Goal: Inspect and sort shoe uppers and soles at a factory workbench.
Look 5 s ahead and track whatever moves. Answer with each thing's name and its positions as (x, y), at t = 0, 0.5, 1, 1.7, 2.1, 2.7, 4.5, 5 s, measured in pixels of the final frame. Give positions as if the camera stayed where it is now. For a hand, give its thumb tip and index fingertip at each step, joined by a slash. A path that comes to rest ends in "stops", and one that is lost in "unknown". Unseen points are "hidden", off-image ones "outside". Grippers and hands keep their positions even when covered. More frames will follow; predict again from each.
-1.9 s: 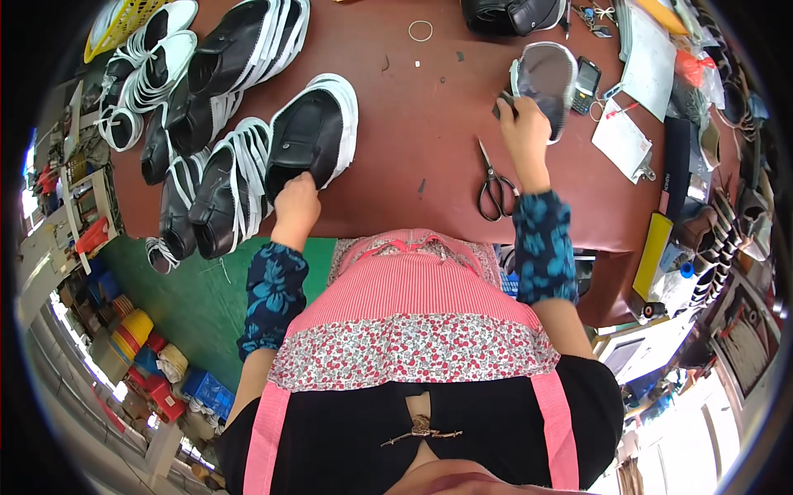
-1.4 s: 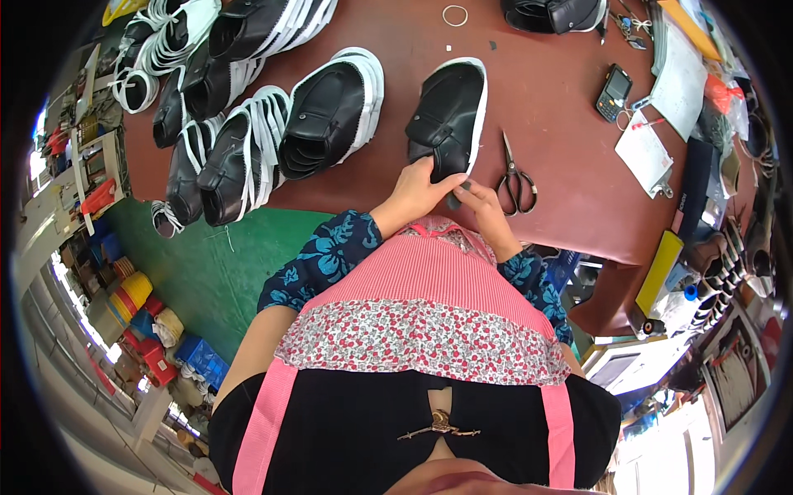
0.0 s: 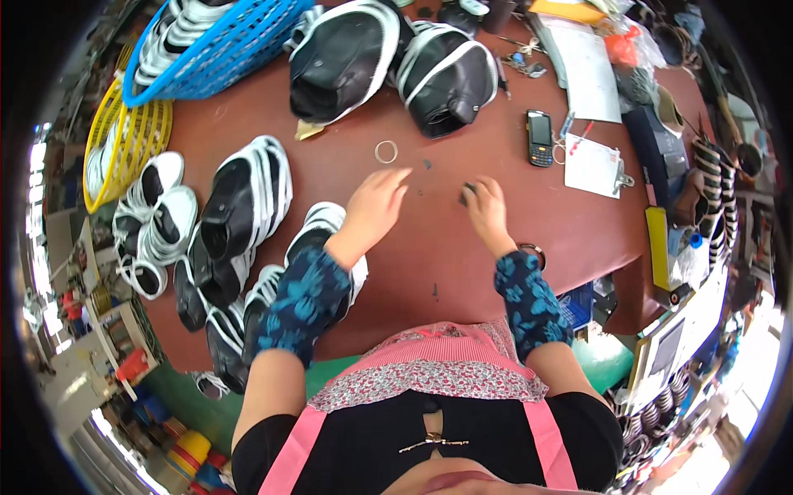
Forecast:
stack of black shoe uppers: (446, 80) (409, 63) (409, 97) (414, 225) (409, 231) (415, 232) (433, 244) (429, 241)
black shoe upper with white edge: hidden hidden hidden (409, 234) (404, 238) (410, 240) (439, 250) (438, 244)
left hand: (402, 193)/(402, 173) (421, 105)/(414, 93) (441, 148)/(411, 143) (429, 249)/(427, 242) (427, 257)/(429, 242) (441, 284)/(429, 293) (220, 220)/(205, 214) (423, 286)/(398, 273)
right hand: (469, 191)/(476, 189) (467, 187)/(470, 186) (473, 185)/(472, 183) (443, 250)/(451, 256) (439, 235)/(447, 244) (447, 232)/(456, 241) unknown

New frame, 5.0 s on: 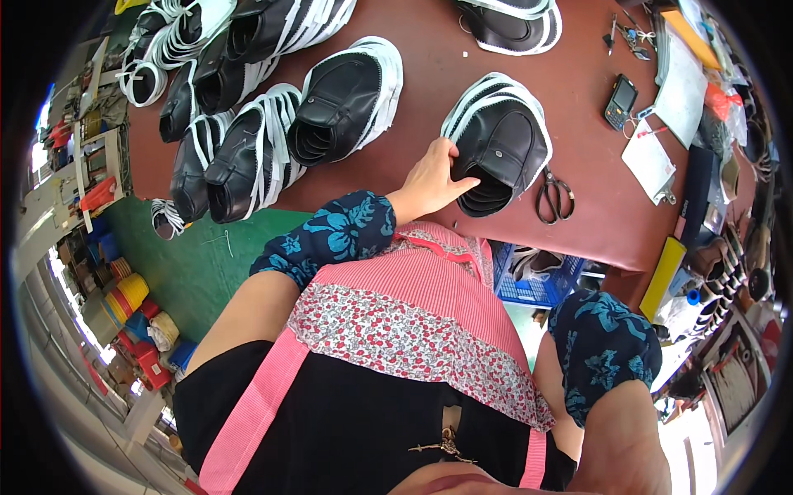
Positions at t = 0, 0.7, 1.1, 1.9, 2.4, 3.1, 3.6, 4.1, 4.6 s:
stack of black shoe uppers: (498, 142) (499, 138) (502, 135) (494, 114) (490, 115) (542, 122) (542, 122) (542, 122) (509, 120)
black shoe upper with white edge: (502, 151) (505, 144) (509, 140) (494, 121) (485, 119) (448, 123) (484, 131) (465, 139) (396, 159)
small dark rubbing block: hidden hidden hidden (498, 158) (479, 140) (548, 162) (514, 198) (549, 170) (531, 150)
left hand: (475, 181)/(454, 155) (476, 171)/(461, 172) (476, 166)/(462, 166) (465, 138)/(471, 112) (456, 133)/(469, 102) (454, 169)/(444, 168) (522, 181)/(505, 187) (399, 243)/(394, 229) (369, 190)/(380, 181)

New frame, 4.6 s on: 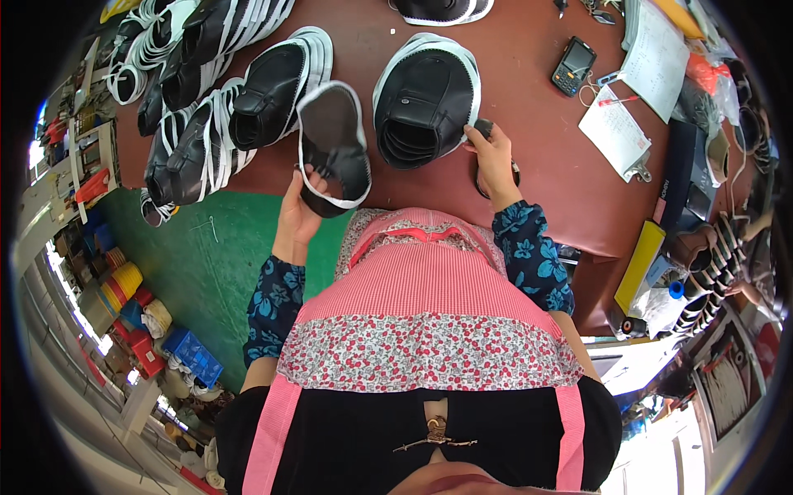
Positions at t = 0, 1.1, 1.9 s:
stack of black shoe uppers: (426, 99) (482, 90) (478, 89)
black shoe upper with white edge: (333, 146) (400, 98) (393, 97)
left hand: (304, 178)/(315, 170) (450, 117)/(435, 112) (437, 120)/(422, 113)
right hand: (466, 127)/(468, 125) (467, 130)/(470, 145) (475, 113)/(482, 125)

